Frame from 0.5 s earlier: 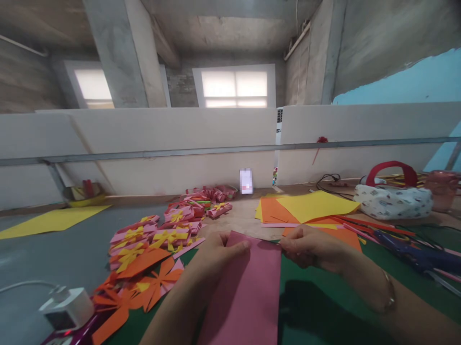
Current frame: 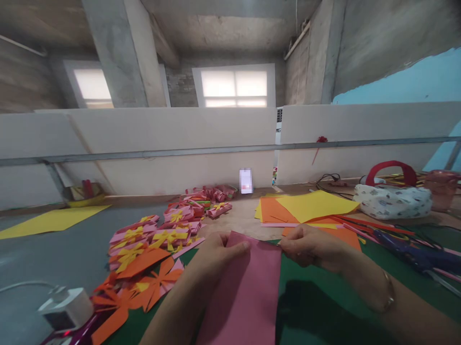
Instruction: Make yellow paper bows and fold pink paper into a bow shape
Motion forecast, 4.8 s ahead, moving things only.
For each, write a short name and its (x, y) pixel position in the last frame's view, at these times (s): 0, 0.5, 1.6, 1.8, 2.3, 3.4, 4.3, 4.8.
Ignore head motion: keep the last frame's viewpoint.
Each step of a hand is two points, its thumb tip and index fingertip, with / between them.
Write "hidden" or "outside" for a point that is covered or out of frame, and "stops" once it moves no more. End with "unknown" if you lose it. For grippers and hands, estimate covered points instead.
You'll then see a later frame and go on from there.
pink paper sheet: (245, 290) (250, 292) (252, 294) (253, 294) (253, 295) (261, 299) (263, 302) (265, 304)
small metal thread snips: (279, 242) (277, 245) (277, 246) (276, 247) (275, 247) (269, 250) (267, 251) (266, 252)
left hand: (255, 243)/(251, 254) (260, 246)/(255, 258) (263, 247)/(256, 260) (264, 249)/(257, 260) (263, 249)/(252, 261) (269, 256)/(262, 265) (271, 262)/(273, 263) (275, 270)/(275, 271)
right hand: (279, 248)/(305, 254) (279, 251)/(304, 258) (277, 252)/(299, 260) (274, 249)/(292, 263) (274, 250)/(285, 267) (271, 254)/(288, 267) (269, 256)/(283, 270) (269, 257)/(280, 273)

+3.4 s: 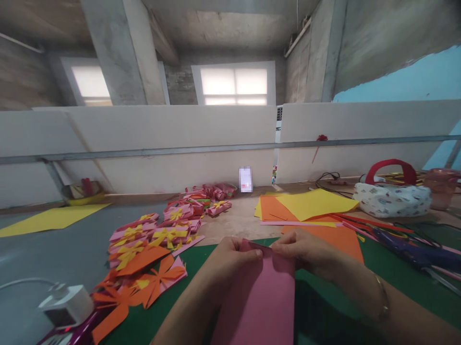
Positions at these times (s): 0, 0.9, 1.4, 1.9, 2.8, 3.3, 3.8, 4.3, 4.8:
pink paper sheet: (259, 296) (261, 299) (264, 301) (264, 301) (259, 291) (262, 287) (257, 288) (254, 291) (250, 293)
small metal thread snips: (268, 248) (266, 249) (264, 250) (264, 250) (278, 232) (282, 225) (281, 226) (275, 238) (276, 240)
left hand: (268, 254)/(261, 263) (270, 260)/(272, 260) (274, 267)/(274, 269) (274, 268)/(275, 270) (267, 246)/(264, 255) (241, 217)/(242, 232) (263, 245)/(260, 245) (262, 243)/(260, 244) (259, 244)/(257, 247)
right hand: (270, 252)/(286, 264) (268, 254)/(282, 268) (267, 255)/(279, 270) (266, 257)/(275, 271) (271, 258)/(277, 256) (275, 251)/(284, 247) (281, 250)/(285, 249) (276, 242)/(292, 254) (281, 244)/(304, 252)

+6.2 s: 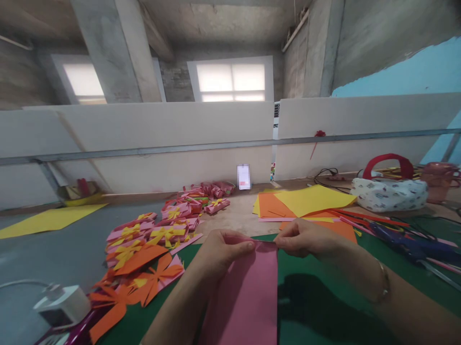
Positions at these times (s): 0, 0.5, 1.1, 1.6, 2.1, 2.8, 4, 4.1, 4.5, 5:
small metal thread snips: (272, 242) (271, 243) (270, 244) (270, 243) (267, 245) (265, 246) (264, 247) (264, 247) stops
left hand: (260, 245)/(256, 248) (261, 246)/(256, 249) (261, 247)/(256, 249) (262, 247)/(256, 248) (262, 249)/(257, 249) (263, 249)/(259, 250) (262, 251)/(258, 255) (262, 252)/(257, 256) (266, 256)/(260, 256) (266, 256)/(261, 259)
right hand: (274, 247)/(299, 251) (274, 248)/(299, 249) (273, 251)/(287, 259) (272, 251)/(286, 261) (272, 253)/(275, 262) (272, 254)/(272, 263) (271, 256)/(276, 267) (271, 256)/(274, 266) (268, 255)/(268, 266) (267, 257)/(268, 267)

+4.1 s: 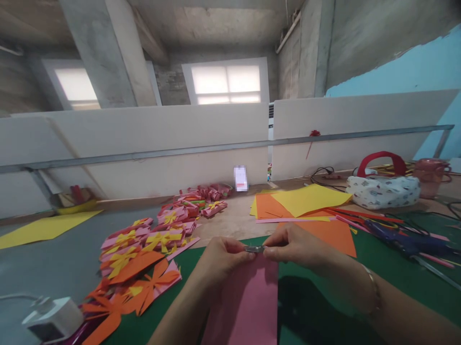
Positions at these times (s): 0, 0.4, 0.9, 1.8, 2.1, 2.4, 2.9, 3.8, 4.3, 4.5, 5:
pink paper sheet: (247, 297) (248, 298) (248, 299) (250, 298) (253, 274) (247, 233) (244, 223) (248, 230) (253, 235) (259, 235) (242, 230)
small metal thread snips: (259, 249) (259, 250) (258, 252) (268, 229) (286, 200) (295, 195) (271, 223) (282, 210) (290, 202) (290, 203) (294, 194)
left hand: (258, 255)/(254, 259) (261, 259)/(256, 259) (262, 258)/(258, 261) (259, 248)/(255, 252) (255, 239)/(249, 259) (246, 237)/(245, 242) (231, 225)/(225, 213) (241, 226)/(244, 228) (234, 238)/(240, 240) (233, 237)/(238, 236) (198, 218)/(196, 215)
right hand: (266, 258)/(270, 268) (264, 257)/(264, 268) (263, 259)/(264, 270) (257, 235)/(269, 249) (277, 214)/(287, 218) (284, 201)/(287, 210) (262, 233)/(274, 240) (268, 223)/(274, 224) (275, 217)/(274, 210) (277, 215)/(279, 214) (285, 205)/(290, 205)

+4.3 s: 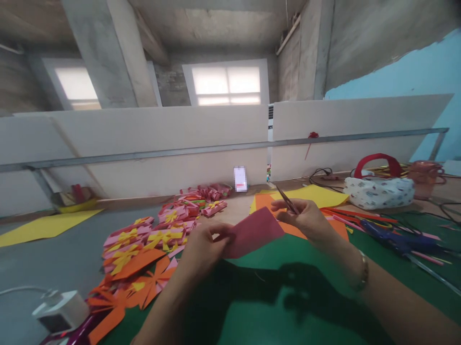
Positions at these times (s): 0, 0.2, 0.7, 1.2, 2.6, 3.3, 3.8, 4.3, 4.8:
pink paper sheet: (252, 233) (258, 233) (242, 227) (236, 220) (210, 215) (219, 219) (241, 214) hidden hidden
small metal thread snips: (288, 201) (288, 202) (292, 194) (286, 208) (269, 215) (269, 215) (276, 214) (262, 219) (255, 237)
left hand: (234, 235)/(240, 237) (234, 234)/(237, 233) (199, 216)/(197, 214) (267, 236)/(267, 236) (215, 221)/(216, 210) (224, 222)/(224, 212) (259, 229)/(256, 219) unknown
right hand: (274, 216)/(273, 209) (275, 214)/(277, 213) (283, 204)/(288, 204) (268, 217)/(276, 219) (269, 210)/(262, 223) (262, 224)/(270, 233) (265, 230)/(276, 237) (259, 223)/(261, 237) (257, 231)/(251, 248)

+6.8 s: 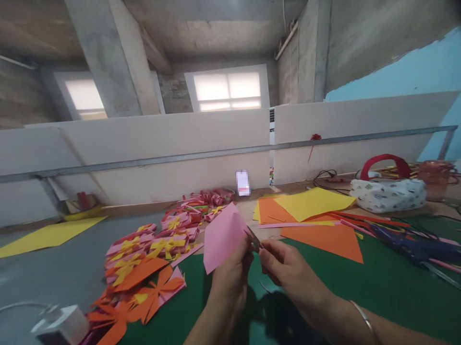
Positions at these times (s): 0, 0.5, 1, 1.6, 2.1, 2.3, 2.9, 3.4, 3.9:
pink paper sheet: (224, 237) (224, 237) (225, 237) (225, 236) (226, 238) (228, 237) (230, 239) (232, 239) (233, 239)
left hand: (251, 235)/(248, 234) (250, 234)/(247, 235) (249, 235)/(248, 234) (250, 234)/(249, 234) (250, 238)/(248, 233) (253, 239)/(251, 233) (255, 240)/(253, 237) (256, 240)/(256, 238) (259, 240)/(258, 239)
right hand: (257, 249)/(255, 259) (256, 247)/(254, 259) (256, 247)/(256, 261) (257, 246)/(257, 262) (256, 245)/(263, 263) (258, 243)/(262, 262) (259, 242)/(266, 262) stops

